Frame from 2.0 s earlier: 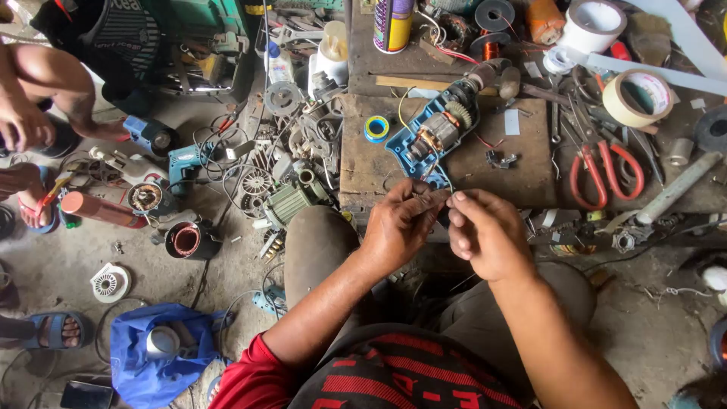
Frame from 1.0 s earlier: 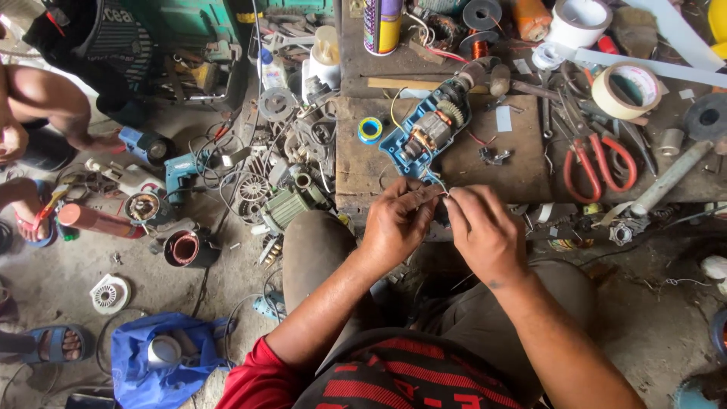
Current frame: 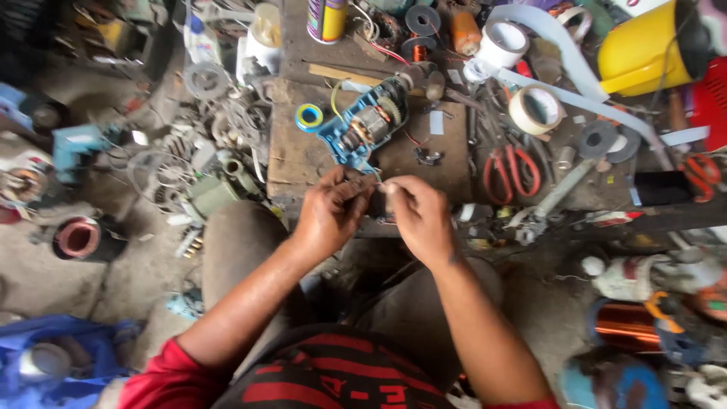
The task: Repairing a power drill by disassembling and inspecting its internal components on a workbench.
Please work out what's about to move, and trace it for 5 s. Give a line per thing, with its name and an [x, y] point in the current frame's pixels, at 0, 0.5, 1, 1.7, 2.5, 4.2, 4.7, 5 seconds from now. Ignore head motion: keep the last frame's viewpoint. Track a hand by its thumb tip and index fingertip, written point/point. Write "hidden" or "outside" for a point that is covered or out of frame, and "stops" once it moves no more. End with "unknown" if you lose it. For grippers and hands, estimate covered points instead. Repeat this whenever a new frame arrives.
red-handled scissors: [508, 159] [508, 159] [508, 159] [507, 158] [581, 118] [436, 248] [424, 250] [426, 236]
cream masking tape roll: [535, 109] [535, 109] [535, 109] [535, 109] [534, 119] [392, 254] [343, 276] [323, 280]
left hand: [369, 191]/[376, 179] [362, 188]/[367, 179] [348, 181]/[345, 178] [342, 176]/[327, 149] [375, 190]/[368, 167] [364, 247]/[368, 230] [331, 236]/[346, 221] [315, 232]/[310, 217]
right hand: [391, 190]/[383, 185] [379, 200]/[388, 177] [359, 202]/[371, 161] [506, 175]/[522, 147] [560, 123]/[575, 119] [399, 238]/[414, 212] [416, 254]/[422, 232] unknown

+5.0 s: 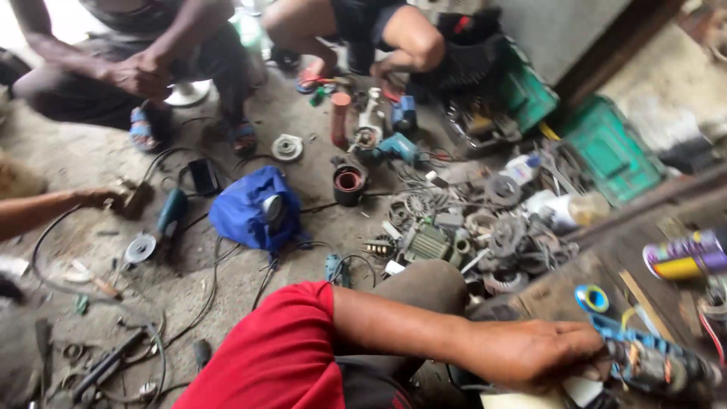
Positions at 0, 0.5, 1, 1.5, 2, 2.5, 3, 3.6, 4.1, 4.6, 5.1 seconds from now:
opened blue power drill: [645, 364] [645, 364] [645, 364] [635, 357] [639, 357] [635, 353] [638, 355] [644, 352] [655, 352] [666, 354] [666, 354]
cream masking tape roll: [523, 401] outside outside stops
small piece of masking tape: [582, 390] [581, 355] [551, 387] outside [621, 408] [607, 387] [610, 389] outside outside outside outside
left hand: [571, 374]/[585, 364] [582, 350]/[583, 350] [556, 379]/[554, 382] [607, 387]/[607, 377] [595, 377]/[614, 377] [600, 377]/[602, 372] [604, 375]/[604, 376] [571, 353]/[581, 352] [585, 357]/[593, 358] [595, 371]/[594, 355] outside

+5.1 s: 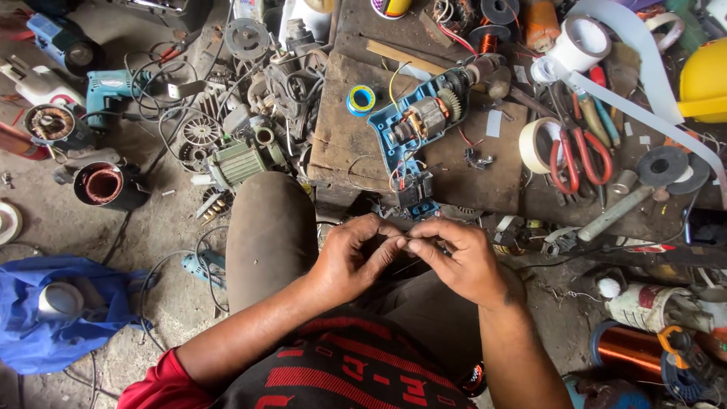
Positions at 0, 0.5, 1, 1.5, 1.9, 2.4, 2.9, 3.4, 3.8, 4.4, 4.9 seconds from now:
opened blue power drill: [419, 123] [416, 126] [417, 125] [407, 123] [405, 124] [409, 125] [410, 120] [411, 121] [413, 120] [423, 122] [426, 120]
small piece of masking tape: [407, 239] [412, 181] [407, 182] [397, 188] [391, 171] [398, 178] [405, 185] [401, 178] [400, 170] [406, 172] hidden
left hand: [406, 242]/[401, 240] [392, 186]/[394, 179] [402, 176]/[401, 173] [394, 178]/[398, 177] [398, 180]/[398, 181] [397, 181]/[397, 170] [398, 178]/[398, 183] [402, 183]/[401, 182] [397, 175]/[397, 169] [413, 176]/[398, 183] [418, 165]/[409, 171]
right hand: [413, 245]/[408, 233] [422, 179]/[420, 172] [417, 172]/[411, 167] [404, 183]/[390, 179] [396, 174]/[390, 167] [407, 174]/[401, 172] [417, 171]/[395, 173] [401, 173]/[398, 168] [409, 172]/[403, 170] [536, 113]/[535, 102] [498, 171]/[495, 155]

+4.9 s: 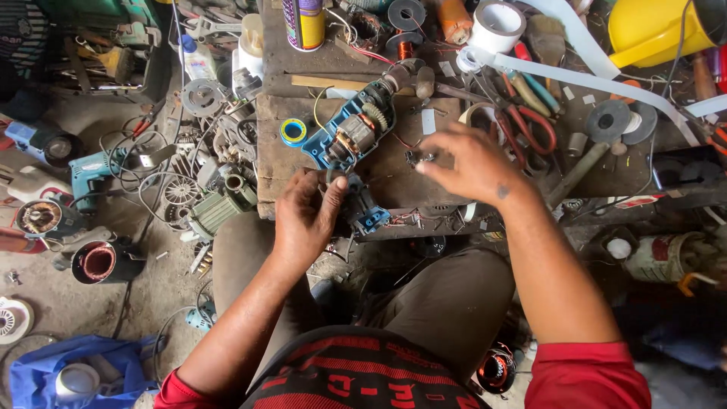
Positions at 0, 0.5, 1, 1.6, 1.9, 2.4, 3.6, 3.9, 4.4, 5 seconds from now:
small dark metal part: [427, 157] [430, 162] [428, 151] [425, 139] stops
left hand: [340, 181]/[338, 188] [338, 185]/[333, 187] [347, 177]/[325, 175] [273, 171]/[268, 169] [282, 198]/[283, 196] [336, 192]/[329, 198] [316, 217]/[317, 206] [312, 212]/[313, 198] [323, 218]/[325, 215] [376, 259]/[375, 258]
right hand: [426, 166]/[421, 152] [438, 170]/[429, 149] [415, 151]/[413, 145] [418, 126]/[413, 110] [417, 145]/[409, 131] [469, 182]/[461, 174] [331, 223]/[362, 183] [340, 213]/[361, 173] [355, 201]/[364, 169] [355, 208]/[367, 171]

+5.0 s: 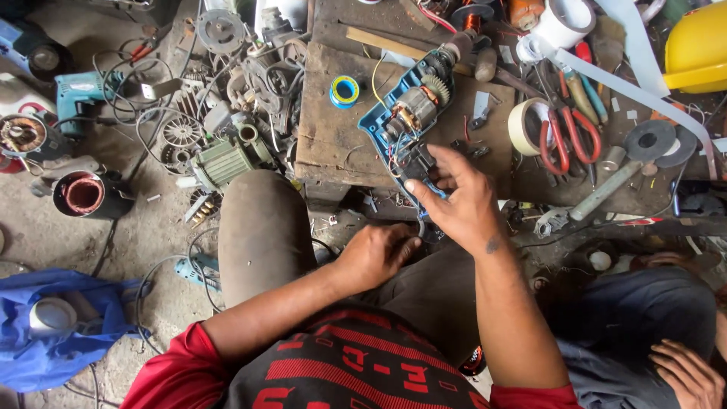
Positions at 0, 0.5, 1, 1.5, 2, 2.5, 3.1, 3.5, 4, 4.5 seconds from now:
left hand: [419, 241]/[415, 239] [424, 235]/[422, 226] [419, 222]/[411, 245] [428, 208]/[448, 221] [412, 230]/[409, 221] [386, 160]/[386, 137] [396, 131]/[394, 115] [385, 140]/[380, 134] [367, 161]/[366, 145] [380, 157]/[383, 136]
right hand: [411, 185]/[431, 149] [424, 180]/[435, 152] [405, 178]/[425, 147] [402, 176]/[419, 154] [414, 183]/[404, 166] [425, 159]/[416, 144] [418, 126]/[411, 118] [430, 127]/[418, 118] [412, 174]/[412, 150] [404, 171]/[412, 149]

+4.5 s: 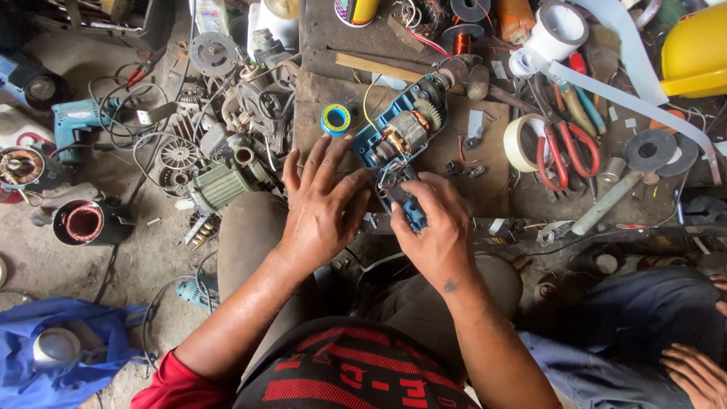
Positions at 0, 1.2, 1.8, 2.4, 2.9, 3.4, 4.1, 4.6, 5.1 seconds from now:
left hand: [368, 195]/[370, 175] [378, 176]/[369, 174] [384, 191]/[389, 175] [384, 189]/[383, 175] [389, 184]/[387, 178] [392, 184]/[388, 182] [361, 173]/[367, 166] [373, 174]/[376, 160] [377, 178]/[383, 170]
right hand: [394, 207]/[401, 186] [403, 172]/[393, 162] [415, 167]/[404, 162] [423, 164]/[403, 168] [427, 164]/[408, 165] [431, 172]/[410, 168] [414, 167]/[400, 169] [393, 161]/[381, 162] [422, 151]/[405, 154]

